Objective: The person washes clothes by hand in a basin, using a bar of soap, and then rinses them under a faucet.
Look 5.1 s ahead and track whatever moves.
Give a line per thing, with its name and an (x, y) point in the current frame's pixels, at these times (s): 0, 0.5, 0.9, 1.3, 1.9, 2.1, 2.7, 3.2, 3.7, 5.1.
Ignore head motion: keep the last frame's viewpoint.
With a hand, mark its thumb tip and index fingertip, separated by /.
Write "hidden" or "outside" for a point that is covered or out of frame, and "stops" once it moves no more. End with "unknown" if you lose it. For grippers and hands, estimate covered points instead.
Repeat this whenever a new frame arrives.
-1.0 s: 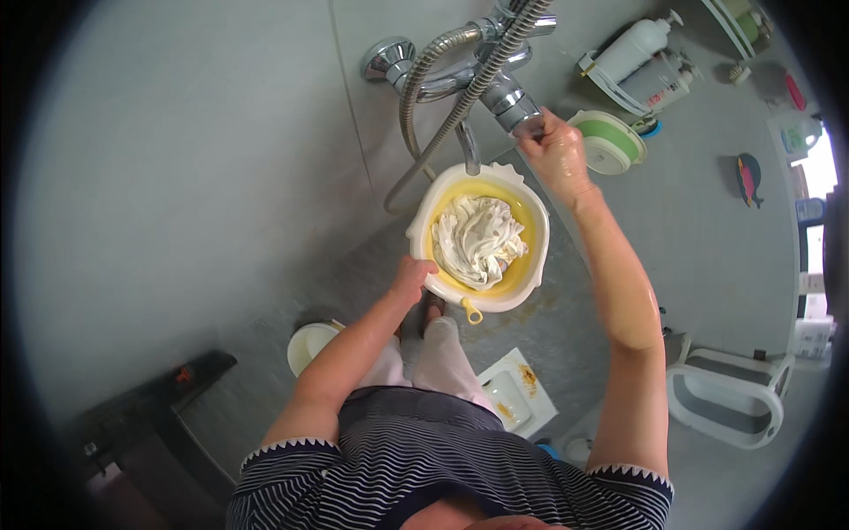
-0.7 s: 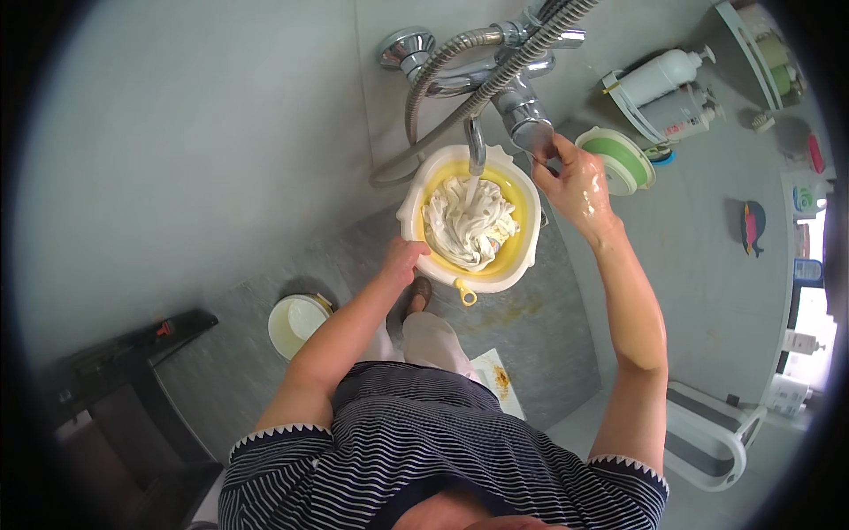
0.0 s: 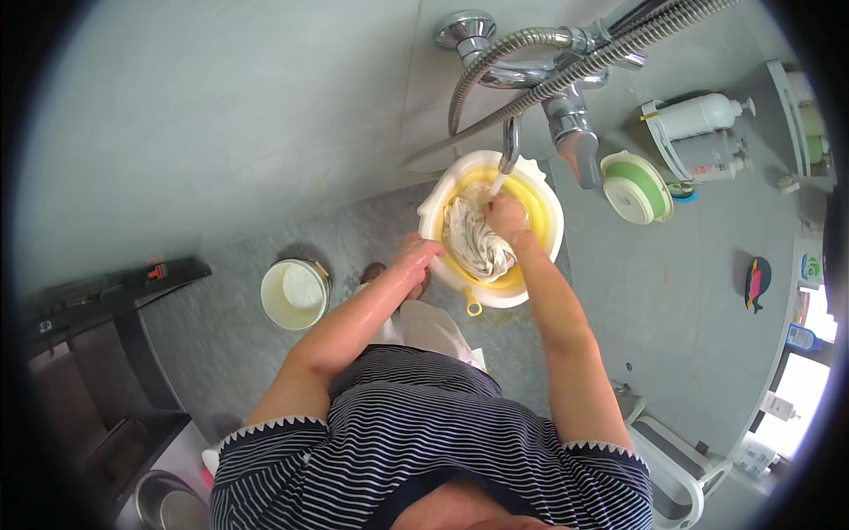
yellow and white basin: (491, 229) (493, 225) (486, 221) (492, 222) (484, 228) (489, 219) (478, 223) (458, 224) (463, 215) (474, 235)
bunch of wet white and blue clothes: (479, 237) (484, 227) (479, 226) (489, 227) (477, 234) (481, 222) (477, 223) (467, 217) (469, 227) (475, 232)
left hand: (438, 253)/(438, 239) (442, 248)/(445, 234) (442, 246)/(445, 231) (441, 245)/(445, 232) (435, 245)/(440, 233) (437, 238)/(443, 224) (422, 216)/(420, 200) (474, 239)/(487, 219) (478, 200)/(469, 192) (434, 211)/(426, 204)
right hand: (478, 209)/(486, 199) (478, 222)/(481, 205) (479, 214)/(494, 185) (488, 203)/(496, 209) (489, 216)/(488, 206) (512, 200)/(510, 192) (523, 254)/(520, 242) (500, 263)/(499, 252) (503, 259)/(503, 246) (529, 268)/(523, 255)

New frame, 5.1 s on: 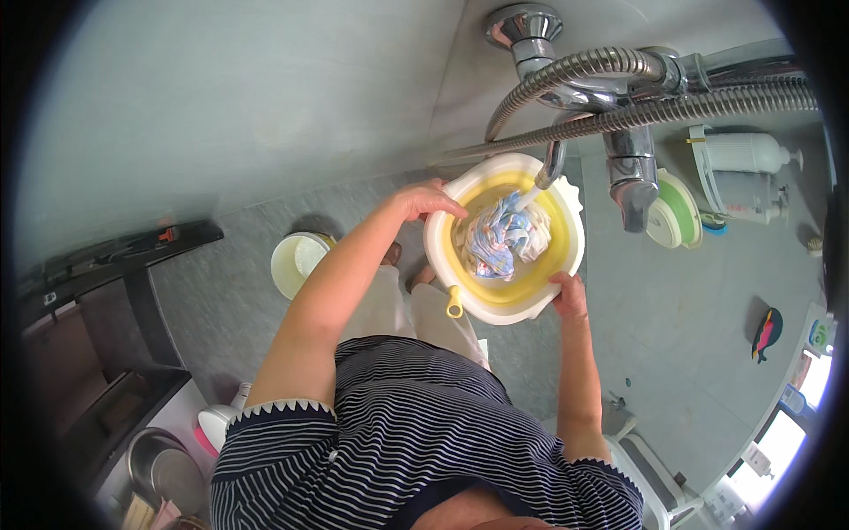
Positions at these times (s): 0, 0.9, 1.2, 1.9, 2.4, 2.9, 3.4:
bunch of wet white and blue clothes: (505, 235) (508, 228) (514, 243) (508, 235) (510, 225) (518, 221) (517, 228)
left hand: (467, 210)/(459, 198) (501, 235)/(508, 211) (515, 233)/(521, 229) (521, 193)/(521, 197) (502, 208)/(500, 189) (490, 195)/(495, 171) (463, 217)/(467, 209)
right hand: (553, 280)/(549, 265) (539, 280)/(538, 265) (532, 278)/(534, 264) (529, 281)/(531, 265) (527, 282)/(529, 266) (531, 285)/(534, 269) (544, 283)/(542, 266)

